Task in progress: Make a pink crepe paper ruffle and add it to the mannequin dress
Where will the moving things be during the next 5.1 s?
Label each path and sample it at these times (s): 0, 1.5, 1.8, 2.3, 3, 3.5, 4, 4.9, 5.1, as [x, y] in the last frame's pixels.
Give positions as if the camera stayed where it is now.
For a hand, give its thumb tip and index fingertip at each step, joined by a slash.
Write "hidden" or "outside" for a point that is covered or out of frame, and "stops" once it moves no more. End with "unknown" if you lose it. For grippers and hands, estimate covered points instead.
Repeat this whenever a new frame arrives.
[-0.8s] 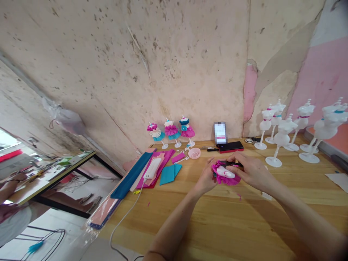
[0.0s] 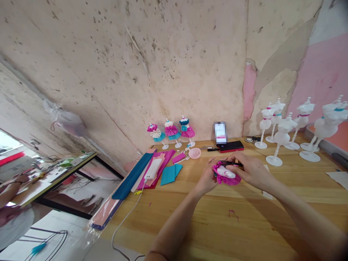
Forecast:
mini mannequin in pink ruffle and teal skirt: [226, 173] [225, 173] [219, 170] [212, 172] [218, 160] [218, 160] [215, 160] [206, 156] [205, 156]
small black thread snips: [234, 164] [235, 159] [242, 153] [224, 164] [222, 169] [223, 169] [228, 164] [228, 160] [223, 170]
left hand: [225, 177]/[228, 163] [226, 178]/[227, 160] [223, 177]/[219, 158] [203, 161]/[211, 154] [209, 158]/[213, 155] [215, 159]/[216, 153] [214, 161]/[214, 152] [207, 156]/[206, 151] [206, 157]/[203, 148]
right hand: [229, 166]/[229, 164] [230, 161]/[231, 162] [239, 154]/[242, 154] [221, 169]/[214, 164] [218, 171]/[221, 165] [218, 169]/[222, 163] [222, 163]/[223, 154] [225, 163]/[227, 161] [224, 172]/[226, 168]

